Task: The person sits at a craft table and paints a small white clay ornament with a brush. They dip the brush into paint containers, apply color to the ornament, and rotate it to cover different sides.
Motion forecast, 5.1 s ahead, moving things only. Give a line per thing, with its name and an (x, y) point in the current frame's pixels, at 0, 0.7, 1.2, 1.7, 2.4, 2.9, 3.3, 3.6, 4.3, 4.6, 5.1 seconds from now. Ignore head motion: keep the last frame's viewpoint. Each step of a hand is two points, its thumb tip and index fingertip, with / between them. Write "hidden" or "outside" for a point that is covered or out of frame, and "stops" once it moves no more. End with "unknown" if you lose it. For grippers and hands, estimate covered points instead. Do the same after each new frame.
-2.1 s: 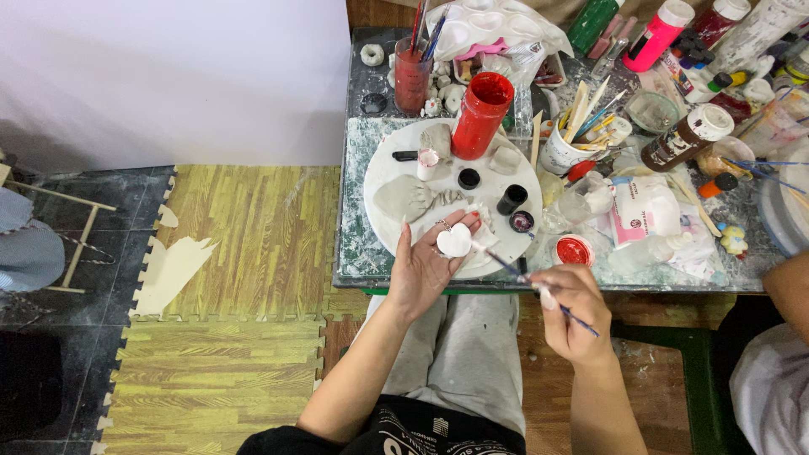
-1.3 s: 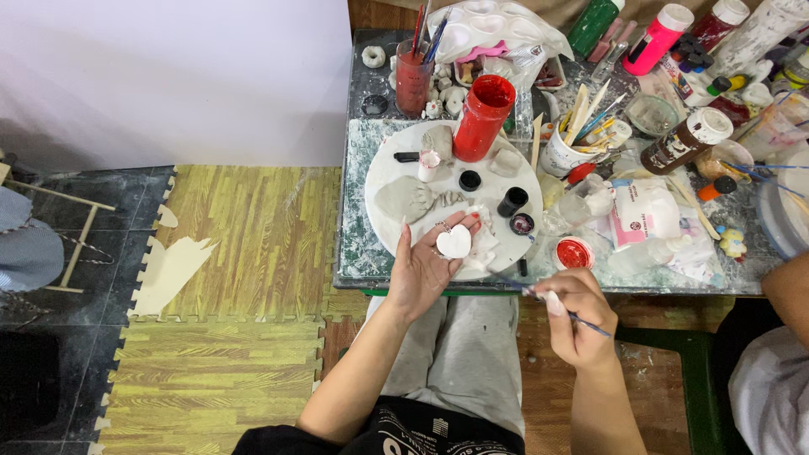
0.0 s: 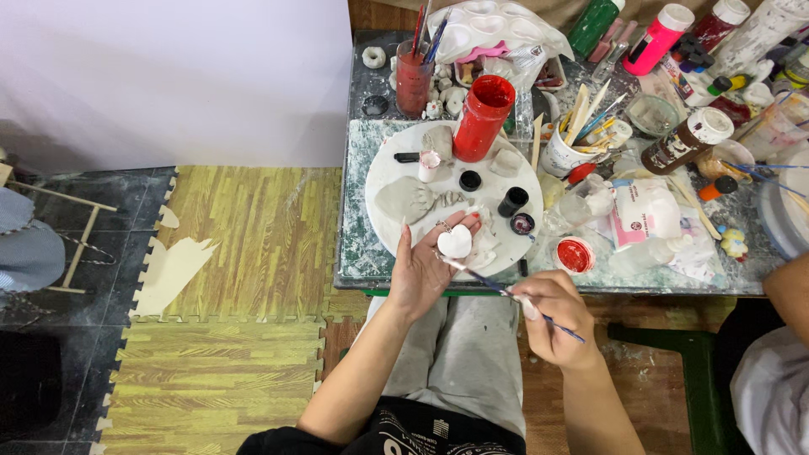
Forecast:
blue-handled paintbrush with white tip: (511, 296) (520, 280) (532, 296) (525, 275) (530, 278) (537, 288) (537, 280) (534, 297) (549, 285) (580, 266) (544, 245)
left hand: (403, 222)/(462, 212) (403, 221)/(463, 212) (402, 221)/(462, 212) (401, 220)/(461, 213) (399, 221)/(458, 213) (399, 220)/(458, 212) (399, 219)/(460, 211) (401, 219)/(461, 212) (398, 218)/(460, 210) (406, 213)/(465, 211) (421, 216)/(481, 217)
right hand: (522, 299)/(531, 302) (531, 289)/(535, 289) (537, 296)/(543, 299) (543, 285)/(549, 289) (546, 286)/(549, 291) (549, 287)/(554, 295) (555, 287)/(561, 290) (541, 296)/(552, 306) (565, 295)/(571, 298) (600, 302)/(589, 284) (492, 284)/(536, 283)

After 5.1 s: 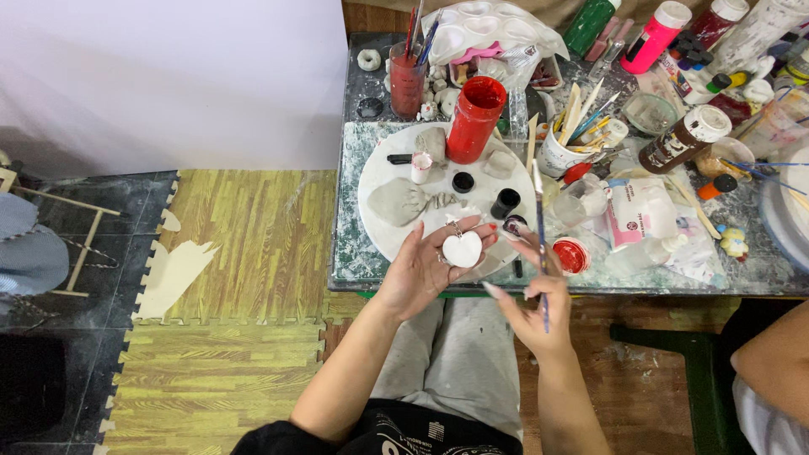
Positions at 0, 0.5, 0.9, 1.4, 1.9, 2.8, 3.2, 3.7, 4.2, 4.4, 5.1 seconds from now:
white heart-shaped clay ornament: (461, 249) (466, 256) (466, 256) (467, 260) (471, 254) (461, 245) (452, 235) stops
blue-handled paintbrush with white tip: (541, 245) (521, 234) (521, 234) (524, 234) (550, 228) (575, 220) (583, 279) (552, 285) (566, 292) (546, 295) (538, 292)
left hand: (417, 218)/(478, 218) (427, 224)/(482, 227) (427, 225)/(480, 223) (425, 224)/(483, 229) (429, 227)/(483, 220) (451, 256)/(461, 216) (439, 243)/(455, 217) (450, 244)/(457, 217) (445, 243)/(454, 216) (449, 245)/(457, 216) (428, 237)/(465, 222)
right hand: (489, 284)/(533, 284) (473, 276)/(520, 271) (469, 278)/(519, 275) (466, 279)/(519, 273) (479, 272)/(536, 266) (607, 293)/(563, 262) (616, 295)/(598, 284) (587, 294)/(577, 290) (588, 303)/(586, 298) (577, 307)/(577, 299) (570, 304)/(569, 301)

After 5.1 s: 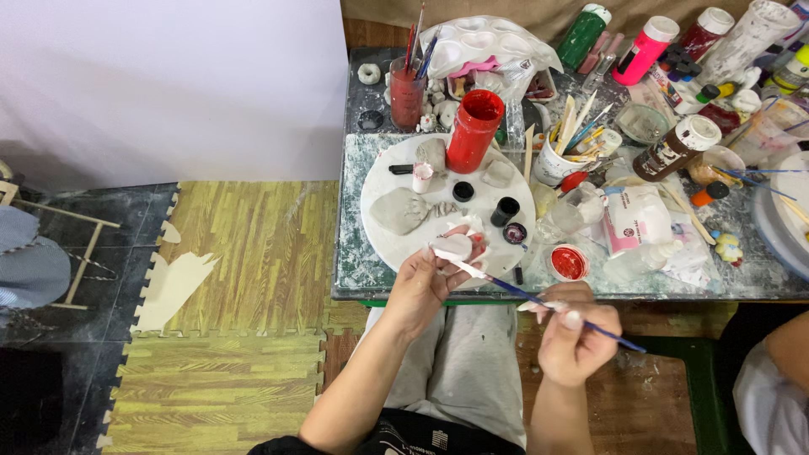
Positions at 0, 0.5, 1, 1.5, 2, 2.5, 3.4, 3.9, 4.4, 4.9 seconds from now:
white heart-shaped clay ornament: (451, 248) (447, 246) (450, 245) (444, 246) (440, 244) (440, 246) (436, 245) stops
blue-handled paintbrush with white tip: (538, 300) (566, 299) (542, 311) (565, 306) (549, 296) (547, 290) (563, 306) (510, 331) (505, 335) (515, 329)
left hand: (429, 246)/(465, 231) (423, 241)/(466, 229) (424, 243)/(461, 227) (424, 248)/(454, 226) (412, 236)/(463, 229) stops
right hand: (570, 311)/(569, 308) (591, 308)/(590, 302) (563, 320)/(566, 316) (587, 320)/(589, 313) (581, 296)/(575, 299) (572, 285)/(570, 291) (593, 306)/(592, 311) (513, 332)/(510, 330) (511, 343)/(519, 337) (519, 337)/(518, 326)

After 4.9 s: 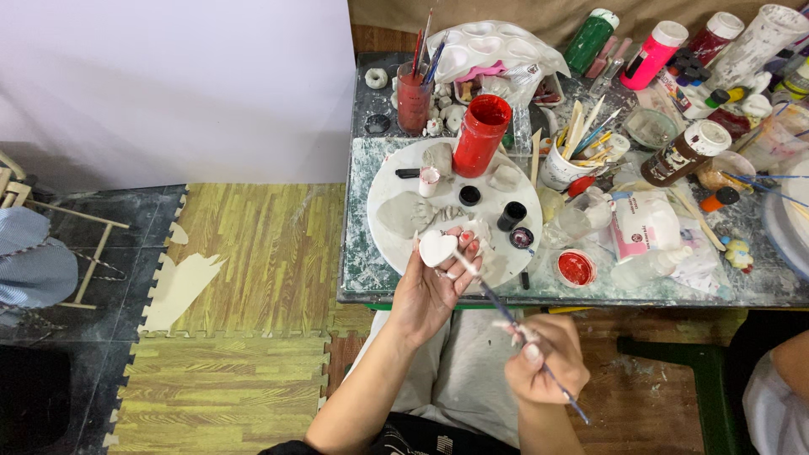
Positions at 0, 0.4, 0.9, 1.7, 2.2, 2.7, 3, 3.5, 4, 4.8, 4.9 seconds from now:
blue-handled paintbrush with white tip: (521, 334) (528, 331) (559, 312) (560, 304) (542, 317) (558, 314) (574, 310) (587, 286) (545, 291) (562, 282) (569, 285)
left hand: (413, 241)/(457, 232) (415, 238)/(459, 233) (418, 241)/(462, 240) (424, 241)/(465, 244) (425, 244)/(468, 250) (421, 245)/(461, 241) (420, 237)/(468, 244) (399, 237)/(441, 230) (408, 245)/(448, 237) stops
right hand: (525, 342)/(523, 331) (542, 339)/(529, 336) (586, 313)/(582, 311) (570, 301)/(570, 298) (546, 318)/(551, 312) (566, 312)/(564, 305) (584, 311)/(584, 305) (627, 299)/(612, 294) (577, 291)/(570, 290) (592, 287)/(585, 283) (607, 290)/(596, 284)

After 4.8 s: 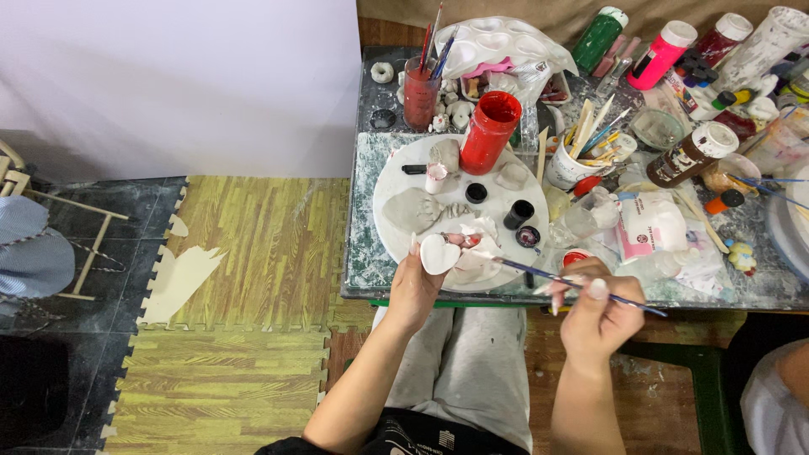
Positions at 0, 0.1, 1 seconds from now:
white heart-shaped clay ornament: (439, 254) (438, 254) (423, 236)
blue-handled paintbrush with white tip: (565, 282) (572, 284) (591, 263)
left hand: (412, 243)/(453, 236) (413, 243)/(452, 236) (398, 228)/(437, 218)
right hand: (596, 287)/(588, 283) (610, 291)/(599, 285) (628, 277)/(626, 282)

